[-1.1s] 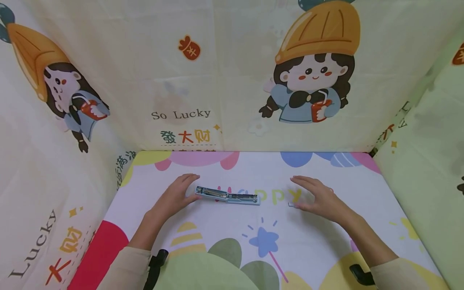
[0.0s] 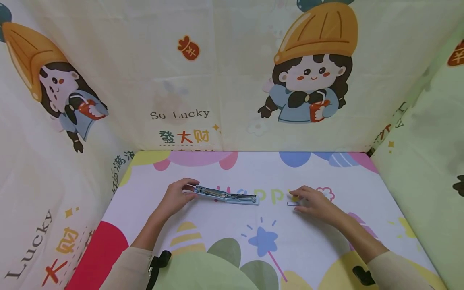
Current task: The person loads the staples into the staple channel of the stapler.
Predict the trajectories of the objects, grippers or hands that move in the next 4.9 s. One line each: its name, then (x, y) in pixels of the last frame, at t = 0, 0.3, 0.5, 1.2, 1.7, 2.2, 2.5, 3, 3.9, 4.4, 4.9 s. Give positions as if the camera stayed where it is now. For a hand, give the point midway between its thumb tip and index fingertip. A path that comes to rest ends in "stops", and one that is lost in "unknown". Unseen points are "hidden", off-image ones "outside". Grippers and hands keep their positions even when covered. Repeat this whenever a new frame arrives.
small silver staple strip: (292, 204) (292, 204) (292, 203) (291, 202) (287, 201) (279, 197) (272, 194) (257, 192) (241, 192) (238, 195) (237, 195)
right hand: (293, 204) (292, 206) (292, 206) (292, 206) (288, 205) (281, 201) (273, 198) (256, 194) (240, 196) (237, 198) (237, 199)

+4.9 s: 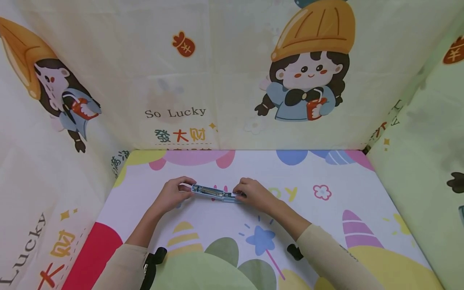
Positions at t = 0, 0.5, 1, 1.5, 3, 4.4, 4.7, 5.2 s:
right hand: (234, 198) (233, 199) (234, 199) (234, 198) (235, 200) (245, 198) (250, 198) (253, 201)

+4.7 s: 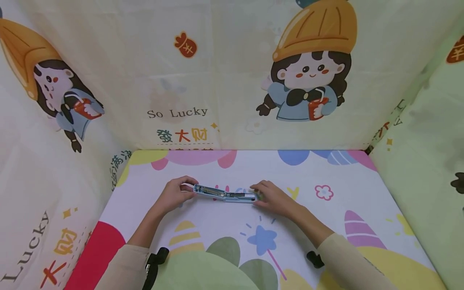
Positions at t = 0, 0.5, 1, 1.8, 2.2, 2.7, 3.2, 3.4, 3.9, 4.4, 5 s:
light blue stapler: (225, 196) (226, 195) (228, 195) (232, 193) (235, 194) (238, 194) (241, 193) stops
left hand: (195, 191) (197, 189) (203, 185) (223, 183) (231, 184) (241, 185) (247, 187) (249, 188) (252, 190) stops

